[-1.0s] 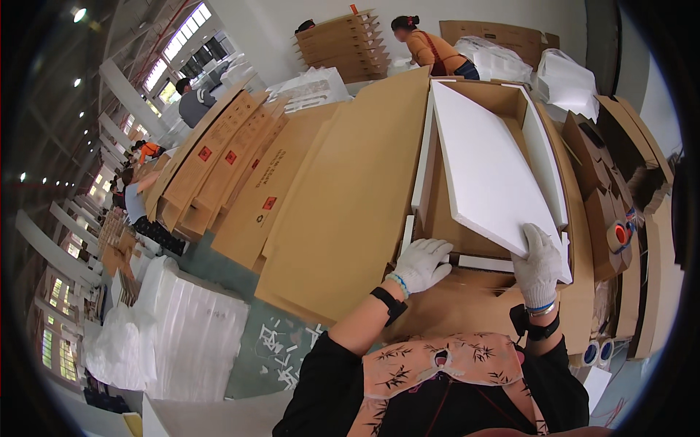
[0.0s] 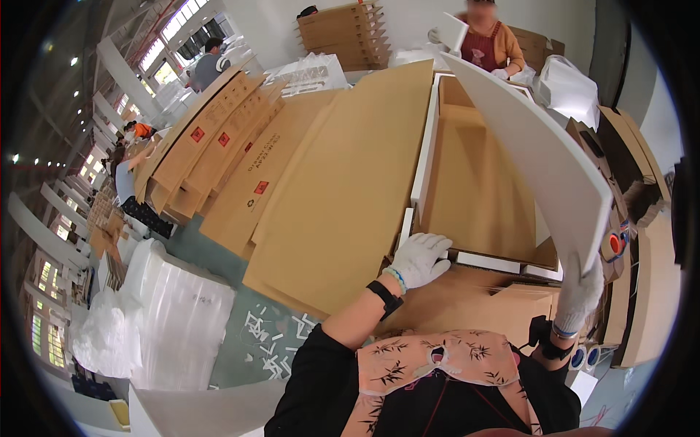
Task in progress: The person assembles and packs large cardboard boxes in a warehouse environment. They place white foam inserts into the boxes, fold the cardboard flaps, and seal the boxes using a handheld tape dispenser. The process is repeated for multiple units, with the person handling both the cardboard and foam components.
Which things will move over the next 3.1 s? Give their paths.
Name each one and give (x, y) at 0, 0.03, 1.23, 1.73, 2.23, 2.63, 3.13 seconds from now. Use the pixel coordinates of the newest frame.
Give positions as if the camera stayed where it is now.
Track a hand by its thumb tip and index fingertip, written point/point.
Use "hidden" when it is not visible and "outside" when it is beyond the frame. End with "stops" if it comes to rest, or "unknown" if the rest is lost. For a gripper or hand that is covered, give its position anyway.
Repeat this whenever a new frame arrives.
large white foam sheet: (544, 158) (549, 158) (539, 152) (486, 172) (482, 172) (476, 175) (476, 175)
left hand: (446, 261)/(448, 241) (447, 262)/(448, 242) (447, 263)/(448, 243) (449, 268)/(450, 246) (414, 274)/(419, 242) (301, 332)/(301, 318) (327, 341)/(326, 339)
right hand: (572, 251)/(581, 239) (579, 256)/(587, 246) (558, 242)/(569, 224) (494, 243)/(493, 228) (451, 259)/(456, 254) (525, 279)/(522, 281) (505, 268)/(491, 249)

